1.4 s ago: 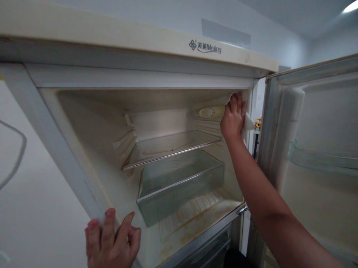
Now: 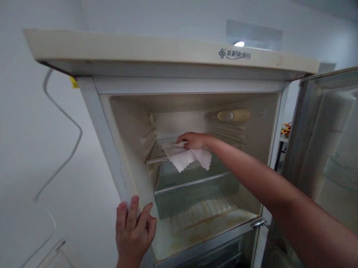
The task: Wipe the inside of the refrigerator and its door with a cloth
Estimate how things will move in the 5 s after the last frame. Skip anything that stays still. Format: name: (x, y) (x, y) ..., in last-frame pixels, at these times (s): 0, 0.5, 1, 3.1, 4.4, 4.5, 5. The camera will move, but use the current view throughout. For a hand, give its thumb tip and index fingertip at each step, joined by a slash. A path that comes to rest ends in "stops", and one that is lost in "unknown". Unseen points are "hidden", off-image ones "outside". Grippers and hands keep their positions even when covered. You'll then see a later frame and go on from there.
white cleaning cloth: (186, 156) (191, 149) hidden hidden hidden (180, 151) (176, 158)
left hand: (149, 213)/(152, 206) (147, 214)/(152, 205) (151, 216)/(155, 208) (140, 185)/(122, 170) stops
right hand: (186, 146)/(176, 144) (190, 145)/(188, 144) unknown

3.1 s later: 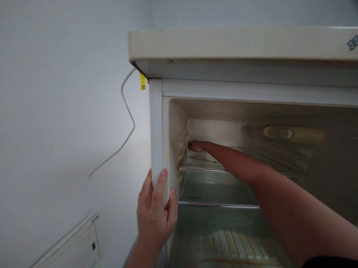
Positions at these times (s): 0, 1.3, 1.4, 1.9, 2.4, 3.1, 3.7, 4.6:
white cleaning cloth: hidden hidden (212, 162) (209, 169) (210, 170) (214, 175) (229, 155) (223, 157)
left hand: (173, 192)/(163, 174) (174, 191)/(164, 171) (174, 191)/(164, 171) (174, 191)/(163, 171) (175, 191)/(163, 171) (175, 190)/(163, 170) (176, 191)/(164, 170) (207, 198)/(215, 179)

